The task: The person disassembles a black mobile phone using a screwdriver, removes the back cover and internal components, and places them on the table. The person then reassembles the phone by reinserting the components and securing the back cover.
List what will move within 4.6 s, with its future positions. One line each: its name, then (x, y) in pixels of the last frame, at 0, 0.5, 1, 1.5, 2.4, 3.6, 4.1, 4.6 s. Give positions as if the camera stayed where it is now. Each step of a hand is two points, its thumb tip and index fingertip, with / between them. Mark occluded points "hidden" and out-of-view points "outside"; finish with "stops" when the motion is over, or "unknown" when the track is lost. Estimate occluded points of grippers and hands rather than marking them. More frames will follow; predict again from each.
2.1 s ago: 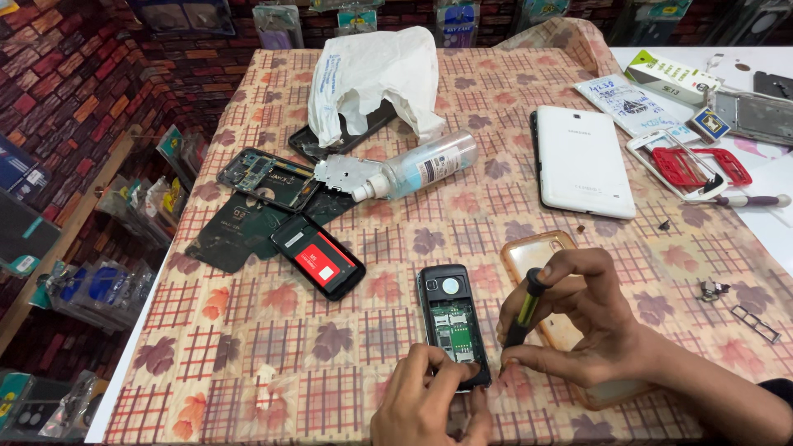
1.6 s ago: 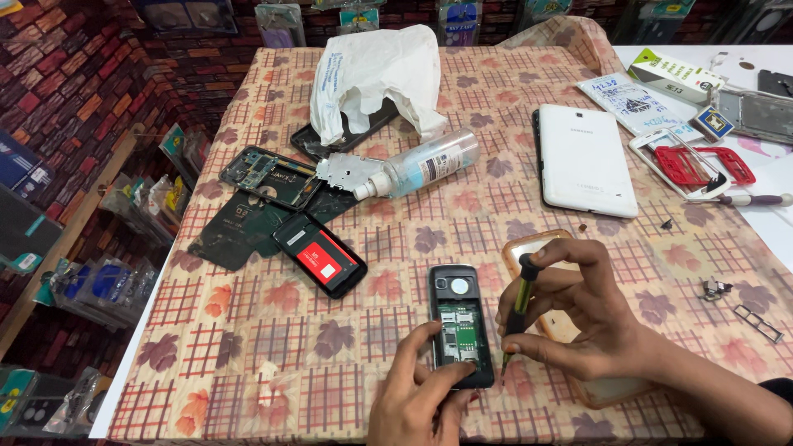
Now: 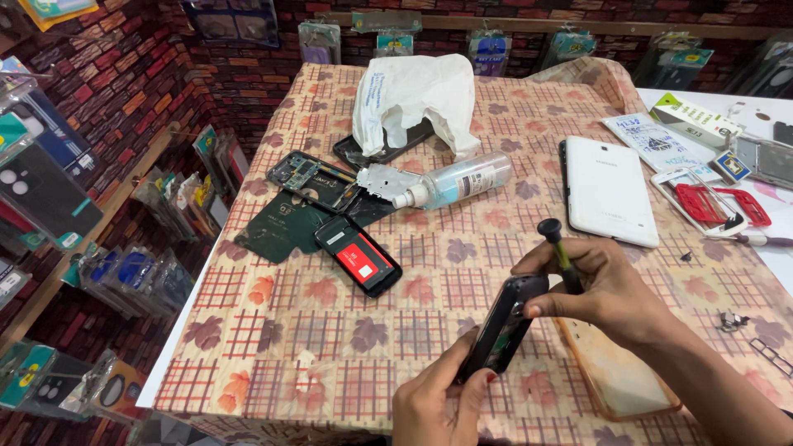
black and green screwdriver: (564, 263) (561, 270) (564, 271) (553, 278) (492, 289) (481, 303) (549, 245) (530, 272)
black phone body with circuit board: (502, 330) (508, 329) (508, 330) (501, 333) (496, 360) (485, 358) (473, 352) (466, 349)
left hand: (487, 366)/(476, 328) (483, 370)/(476, 338) (479, 370)/(468, 336) (468, 382)/(468, 346) (496, 416)/(491, 378) (513, 417)/(524, 393) (512, 422)/(506, 381) (490, 410)/(495, 382)
right hand: (529, 312)/(522, 281) (538, 304)/(518, 293) (536, 305)/(521, 300) (524, 308)/(513, 299) (478, 303)/(471, 291) (483, 320)/(468, 298) (539, 266)/(530, 213) (535, 302)/(541, 240)

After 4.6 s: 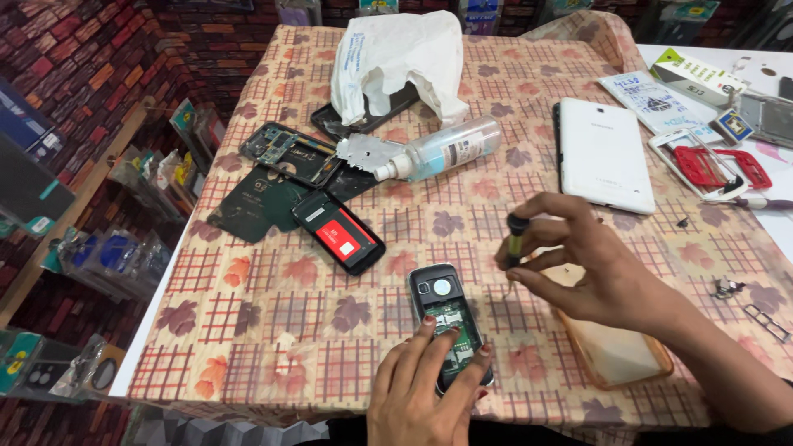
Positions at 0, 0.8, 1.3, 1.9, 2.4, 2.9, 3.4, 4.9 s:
black and green screwdriver: (514, 245) (534, 277) (544, 279) (531, 308) (530, 314) (534, 348) (530, 327) (566, 363)
right hand: (519, 277)/(526, 211) (531, 305)/(541, 229) (537, 314)/(563, 234) (524, 345)/(555, 267) (523, 350)/(557, 278) (536, 371)/(564, 322) (522, 365)/(556, 297) (533, 383)/(528, 342)

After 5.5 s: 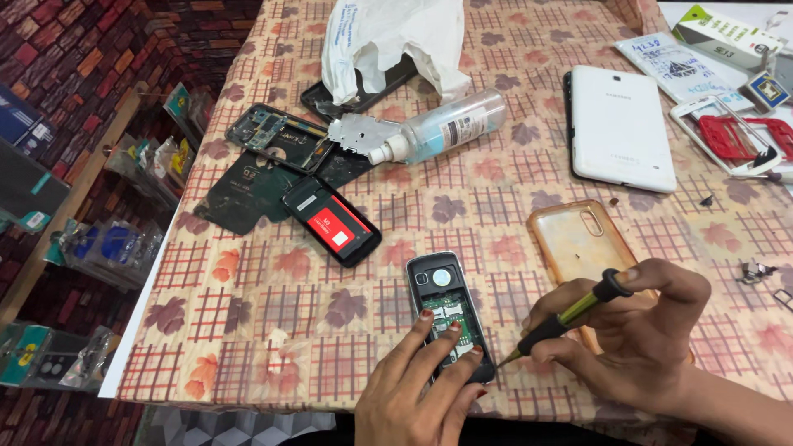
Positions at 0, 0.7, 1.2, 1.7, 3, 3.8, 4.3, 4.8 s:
black and green screwdriver: (565, 317) (527, 294) (545, 342) (535, 321) (511, 289) (544, 278) (556, 296) (550, 302)
black phone body with circuit board: (450, 318) (447, 316) (455, 328) (455, 331) (451, 335) (495, 303) (501, 319) (498, 312)
left hand: (479, 392)/(472, 358) (481, 387)/(466, 363) (482, 411)/(471, 378) (476, 398)/(467, 376) (475, 389)/(466, 362) (474, 369)/(450, 340) (471, 377)/(449, 331) (456, 379)/(449, 330)
right hand: (542, 336)/(614, 275) (522, 320)/(558, 242) (521, 374)/(553, 313) (513, 344)/(557, 273) (490, 315)/(486, 265) (535, 293)/(516, 242) (534, 343)/(519, 256) (530, 337)/(515, 322)

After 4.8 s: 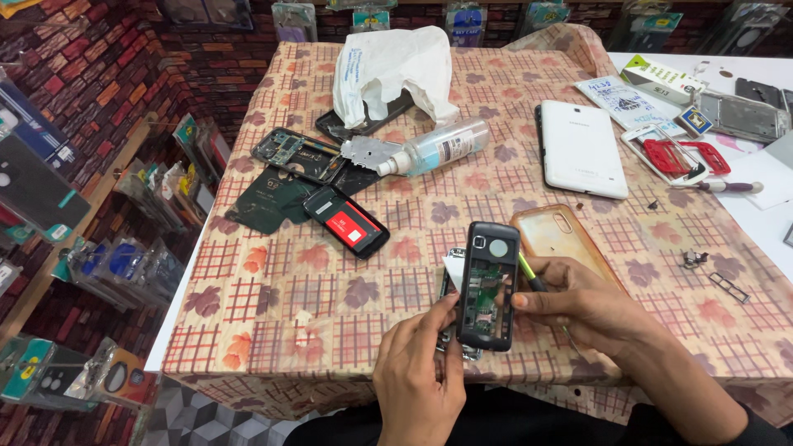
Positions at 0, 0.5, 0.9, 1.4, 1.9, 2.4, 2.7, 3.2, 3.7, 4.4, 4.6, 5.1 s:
black and green screwdriver: (530, 275) (601, 259) (688, 236) (648, 257) (642, 265) (729, 256) (566, 282) (571, 289) (577, 300) (533, 311) (517, 305) (506, 268)
black phone body with circuit board: (488, 286) (550, 241) (644, 211) (621, 263) (620, 269) (699, 221) (515, 281) (512, 266) (523, 281) (500, 333) (473, 325) (477, 301)
silver phone front frame: (451, 301) (466, 298) (470, 294) (472, 293) (471, 292) (467, 293) (461, 298) (439, 302) (434, 301) (405, 302) stops
left hand: (455, 343)/(449, 298) (459, 335)/(453, 305) (459, 335)/(454, 305) (458, 334)/(455, 305) (456, 333)/(455, 307) (465, 348)/(459, 303) (480, 357)/(445, 295) (486, 357)/(431, 285) (460, 342)/(450, 310) (442, 349)/(441, 295) (445, 348)/(445, 294) (434, 342)/(426, 290)
right hand: (515, 303)/(502, 296) (582, 262)/(566, 253) (645, 247)/(647, 218) (626, 278)/(627, 248) (627, 281)/(629, 247) (681, 257)/(679, 243) (546, 271)/(539, 278) (541, 247)/(538, 274) (550, 253)/(546, 291) (513, 322)/(499, 301) (494, 316)/(487, 285) (484, 289)/(478, 275)

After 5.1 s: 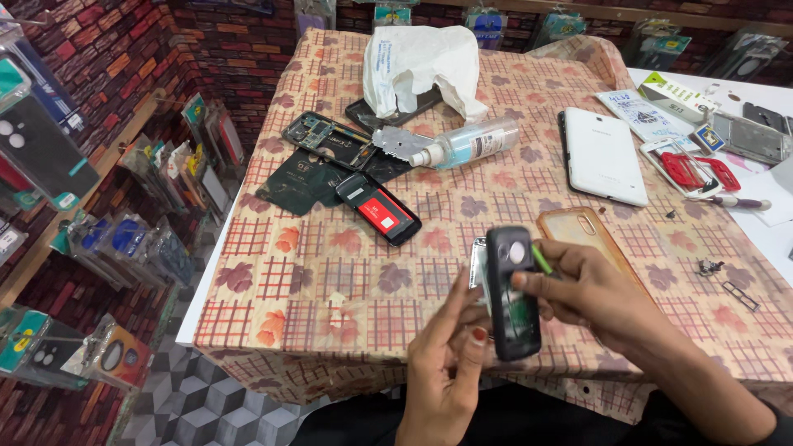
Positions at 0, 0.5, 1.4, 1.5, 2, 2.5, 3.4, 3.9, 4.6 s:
black and green screwdriver: (543, 263) (540, 253) (529, 262) (528, 262) (507, 261) (519, 254) (553, 246) (570, 251) (574, 245)
silver phone front frame: (478, 278) (478, 278) (491, 285) (490, 285) hidden hidden (506, 289) hidden hidden
left hand: (479, 329)/(467, 278) (474, 332)/(475, 290) (501, 339)/(488, 317) (502, 341)/(489, 317) (502, 335)/(489, 298) (511, 343)/(495, 298) (486, 335)/(474, 295) (484, 329)/(476, 297) (489, 325)/(475, 304)
right hand: (521, 282)/(512, 269) (511, 276)/(512, 268) (507, 275)/(512, 234) (509, 276)/(514, 235) (504, 273)/(496, 233) (517, 276)/(509, 232) (535, 285)/(521, 255) (536, 292)/(527, 269) (548, 276)/(525, 261)

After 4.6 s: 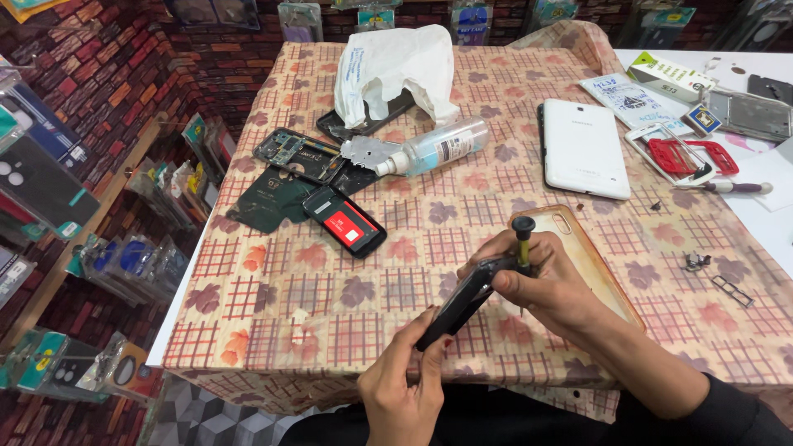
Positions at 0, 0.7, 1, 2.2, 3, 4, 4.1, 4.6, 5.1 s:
black and green screwdriver: (523, 248) (493, 238) (478, 265) (479, 277) (482, 274) (489, 255) (491, 248) (501, 240) (497, 240)
black phone body with circuit board: (465, 301) (442, 274) (421, 288) (433, 298) (441, 306) (441, 303) (442, 302) (447, 283) (445, 294)
silver phone front frame: hidden hidden hidden (455, 305) (448, 320) (457, 327) stops
left hand: (441, 334)/(426, 313) (413, 286)/(414, 265) (384, 279)/(385, 275) (437, 294)/(428, 281) (444, 306)/(432, 284) (468, 334)/(429, 268) (473, 337)/(429, 260) (493, 304)/(428, 244) (449, 279)/(432, 246)
right hand: (495, 282)/(478, 267) (471, 245)/(460, 225) (460, 292)/(450, 259) (466, 290)/(447, 268) (461, 328)/(459, 260) (478, 298)/(464, 221) (476, 290)/(471, 223) (488, 268)/(483, 219) (479, 278)/(482, 215)

